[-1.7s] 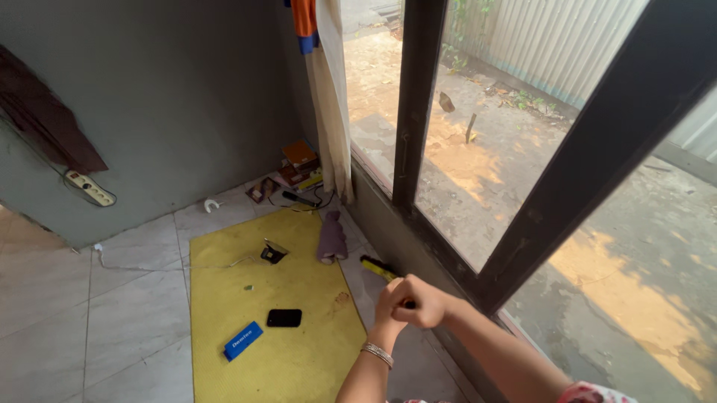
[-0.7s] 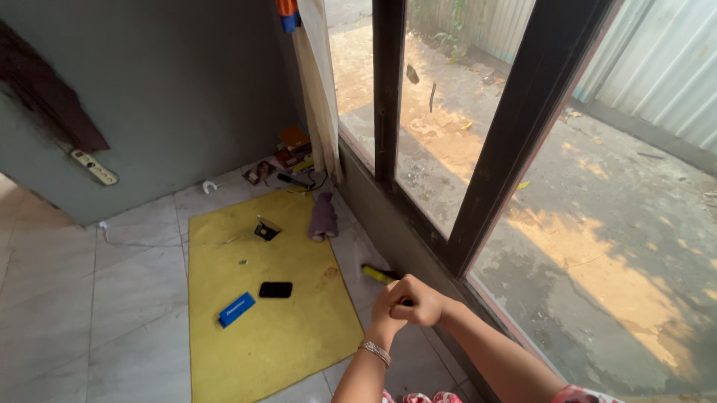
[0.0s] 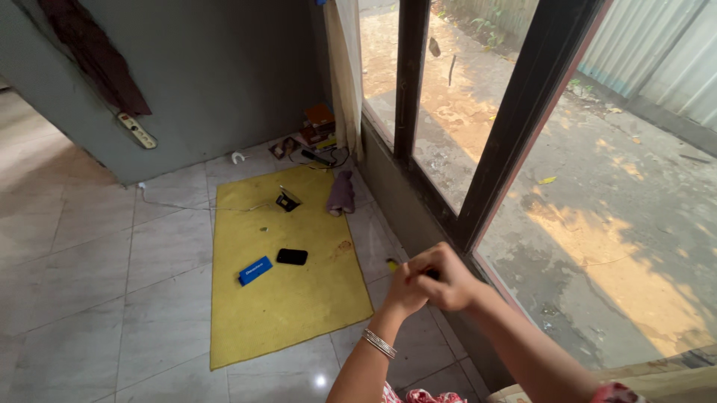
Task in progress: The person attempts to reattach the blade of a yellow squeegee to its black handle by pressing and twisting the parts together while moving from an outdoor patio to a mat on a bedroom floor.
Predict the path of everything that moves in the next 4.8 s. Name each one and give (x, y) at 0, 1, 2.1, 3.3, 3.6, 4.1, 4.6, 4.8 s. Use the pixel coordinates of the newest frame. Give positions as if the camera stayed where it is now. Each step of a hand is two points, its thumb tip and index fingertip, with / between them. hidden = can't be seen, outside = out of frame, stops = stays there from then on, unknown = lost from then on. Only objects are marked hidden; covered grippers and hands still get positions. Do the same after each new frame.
long-handled broom with yellow head: (403, 270) (248, 383) outside outside outside outside (223, 317) (209, 287)
left hand: (436, 278)/(431, 278) (308, 330)/(314, 320) (201, 402)/outside outside outside (167, 372)/(165, 392) (259, 292)/(259, 288) (238, 283)/(236, 286)
right hand: (415, 283)/(412, 282) (191, 353)/(202, 358) outside outside outside outside (150, 306)/(154, 311) (162, 294)/(171, 297)

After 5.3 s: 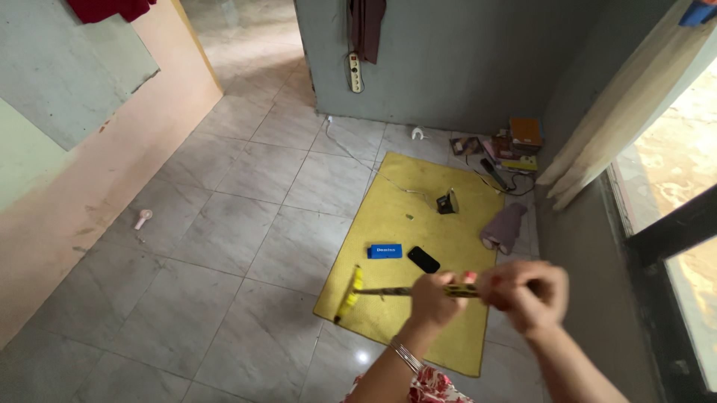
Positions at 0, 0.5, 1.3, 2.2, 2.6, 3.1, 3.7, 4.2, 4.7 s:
long-handled broom with yellow head: (403, 291) (427, 310) (328, 259) (313, 258) (385, 278) (321, 276) (404, 308) (299, 312) outside
left hand: (471, 278)/(458, 298) (464, 276)/(462, 279) (401, 261)/(387, 267) (363, 255)/(354, 272) (403, 285)/(394, 292) (363, 265)/(360, 286) (421, 305)/(419, 310) (347, 286)/(341, 295) (211, 379)/(206, 381)
right hand: (509, 283)/(509, 298) (423, 250)/(421, 263) (382, 224)/(381, 240) (348, 257)/(359, 272) (367, 244)/(370, 261) (366, 285)/(377, 299) (401, 272)/(412, 290) (336, 303)/(359, 313) (138, 351)/(165, 358)

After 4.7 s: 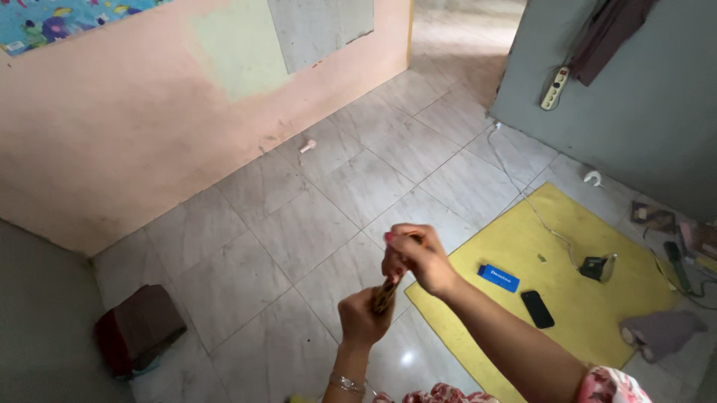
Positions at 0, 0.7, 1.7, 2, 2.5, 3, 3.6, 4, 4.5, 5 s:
long-handled broom with yellow head: (380, 305) (354, 249) (332, 261) (291, 278) (336, 250) (357, 187) (330, 225) (358, 152) (363, 146) (350, 131)
left hand: (397, 291)/(391, 290) (378, 256)/(381, 260) (372, 265)/(367, 273) (350, 252)/(348, 263) (354, 247)/(351, 255) (381, 198)/(377, 198) (356, 212)/(356, 213) (383, 171)/(381, 170) (379, 154)/(375, 162) (379, 153)/(376, 152)
right hand: (396, 240)/(409, 256) (338, 265)/(350, 272) (330, 267)/(356, 271) (309, 233)/(331, 244) (324, 202)/(343, 214) (357, 169)/(372, 173) (352, 163)/(367, 173) (358, 141)/(369, 142) (352, 99)/(370, 97) (341, 119)/(356, 115)

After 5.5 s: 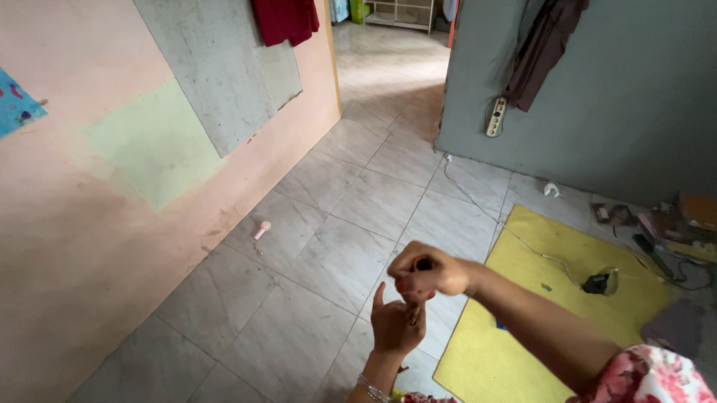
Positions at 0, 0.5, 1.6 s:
long-handled broom with yellow head: (412, 319) (367, 280) (323, 271)
left hand: (422, 301)/(420, 311) (389, 288)/(383, 282) (346, 285)/(339, 280)
right hand: (410, 289)/(430, 272) (356, 312)/(377, 303) (310, 301)/(322, 301)

